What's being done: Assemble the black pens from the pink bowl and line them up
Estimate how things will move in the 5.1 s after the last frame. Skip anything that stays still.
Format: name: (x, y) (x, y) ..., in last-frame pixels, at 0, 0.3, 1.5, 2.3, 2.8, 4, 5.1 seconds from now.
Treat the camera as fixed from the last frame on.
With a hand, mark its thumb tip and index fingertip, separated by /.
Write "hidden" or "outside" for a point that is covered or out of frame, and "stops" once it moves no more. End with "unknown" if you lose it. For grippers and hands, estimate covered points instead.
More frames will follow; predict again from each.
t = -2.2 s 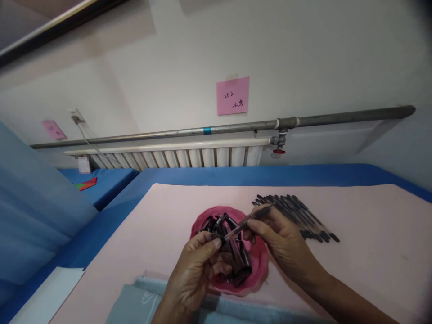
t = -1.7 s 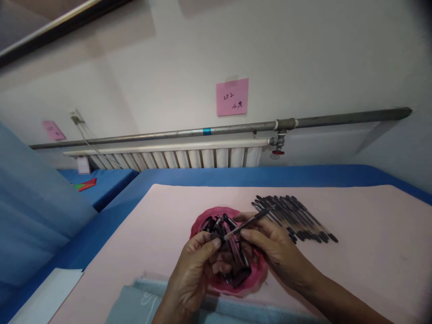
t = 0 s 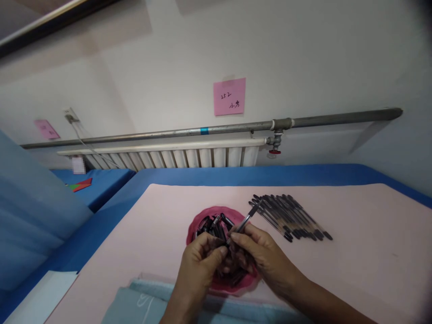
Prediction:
black pen: (243, 224) (243, 223) (248, 213) (237, 230) (244, 221) (238, 223) (212, 244)
left hand: (230, 245)/(224, 250) (225, 241)/(225, 239) (207, 242)/(213, 240) (196, 245)/(202, 246) (200, 244)/(208, 244) (219, 236)/(218, 235) (200, 223)/(197, 222)
right hand: (230, 232)/(231, 237) (231, 229)/(233, 234) (241, 219)/(251, 229) (231, 234)/(238, 242) (236, 224)/(244, 235) (232, 229)/(239, 238) (220, 263)/(228, 272)

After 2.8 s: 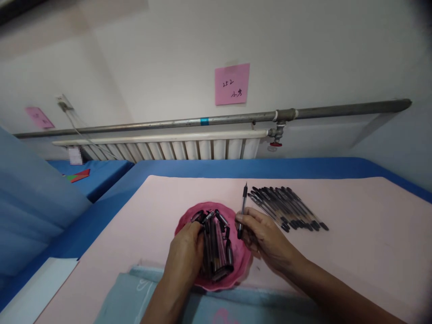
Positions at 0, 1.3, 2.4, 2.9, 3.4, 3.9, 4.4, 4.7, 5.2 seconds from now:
black pen: (243, 211) (238, 212) (210, 233) (211, 232) (208, 232) (210, 228) stops
left hand: (199, 233)/(207, 233) (218, 225)/(216, 225) (199, 212)/(196, 212) (200, 213)/(198, 213) (196, 209)/(193, 213) (192, 210)/(189, 210) (190, 210)/(187, 212) (191, 209)/(189, 211) (194, 209)/(191, 213)
right hand: (235, 214)/(243, 225) (231, 219)/(238, 228) (218, 250)/(226, 259) (217, 244)/(225, 259) (216, 251)/(216, 245) (222, 238)/(219, 242) (222, 242)/(217, 234) (222, 239)/(218, 232) (222, 233)/(217, 230)

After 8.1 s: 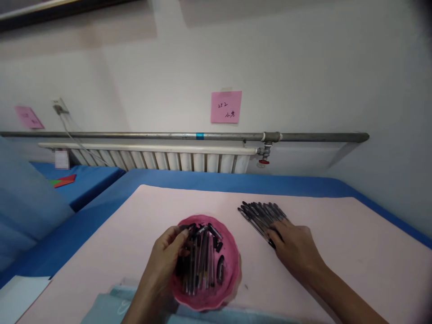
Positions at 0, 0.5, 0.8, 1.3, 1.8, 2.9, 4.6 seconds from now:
left hand: (191, 228)/(192, 231) (192, 233)/(195, 235) (195, 244)/(199, 244) (203, 258)/(205, 258) (209, 253)/(211, 259) (220, 248)/(209, 256) unknown
right hand: (272, 228)/(271, 237) (239, 242)/(235, 246) (224, 244)/(224, 254) (223, 236)/(222, 245) (220, 227)/(217, 231) (225, 218)/(229, 226) unknown

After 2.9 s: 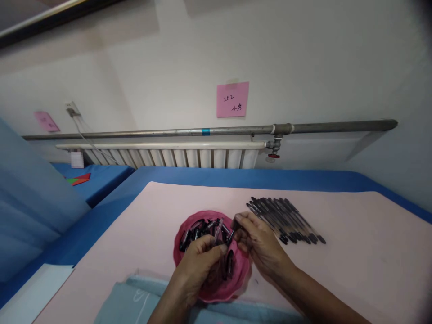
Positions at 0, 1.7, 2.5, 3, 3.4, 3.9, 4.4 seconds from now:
black pen with clear barrel: (215, 239) hidden (206, 229) (210, 233) (211, 237) (224, 241) (222, 246)
thin ink refill: (232, 239) hidden hidden (219, 227) (253, 208) (252, 207) (239, 218)

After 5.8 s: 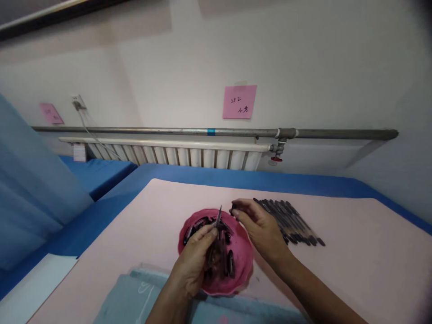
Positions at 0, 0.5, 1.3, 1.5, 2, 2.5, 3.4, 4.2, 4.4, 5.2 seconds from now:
black pen with clear barrel: (215, 233) (225, 236) (218, 239) (217, 241) (218, 232) (241, 222) (239, 222) (237, 219) stops
black pen grip tip: (234, 208) (233, 211) (225, 226) (223, 226) (222, 218) (243, 204) (240, 206) (252, 210) stops
left hand: (220, 227)/(221, 229) (229, 235)/(228, 240) (225, 232)/(221, 240) (226, 233)/(219, 241) (225, 231)/(223, 235) (205, 249)/(210, 251) (209, 260)/(214, 262) (215, 229)/(209, 227) (216, 230)/(210, 228) (212, 222)/(213, 225)
right hand: (234, 210)/(231, 204) (234, 210)/(235, 205) (225, 224)/(227, 214) (222, 230)/(224, 219) (219, 226)/(216, 227) (240, 211)/(240, 218) (238, 213)/(239, 221) (242, 213)/(242, 214) (242, 212)/(242, 214) (239, 213)/(240, 216)

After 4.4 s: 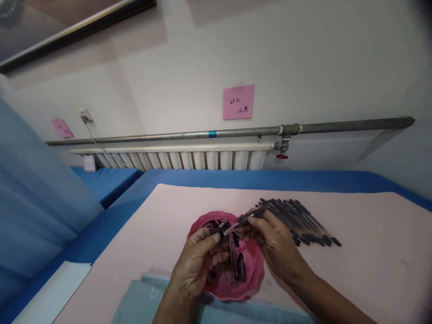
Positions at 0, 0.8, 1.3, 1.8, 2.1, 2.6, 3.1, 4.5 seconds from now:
black pen with clear barrel: (243, 221) (243, 220) (242, 220) (242, 223) (241, 225) (212, 231) (216, 232) (225, 234)
black pen grip tip: (259, 211) (256, 212) (255, 213) (254, 213) (253, 212) (218, 216) (222, 217) (231, 223)
left hand: (222, 234)/(216, 232) (218, 226)/(219, 229) (218, 227)/(222, 239) (224, 234)/(223, 245) (230, 236)/(226, 247) (215, 230)/(215, 232) (217, 232)/(218, 230) (227, 238)/(226, 239)
right hand: (247, 215)/(248, 216) (245, 215)/(245, 219) (243, 216)/(244, 220) (243, 216)/(244, 222) (241, 217)/(243, 222) (245, 225)/(240, 228) (238, 236)/(236, 239) (243, 208)/(242, 208)

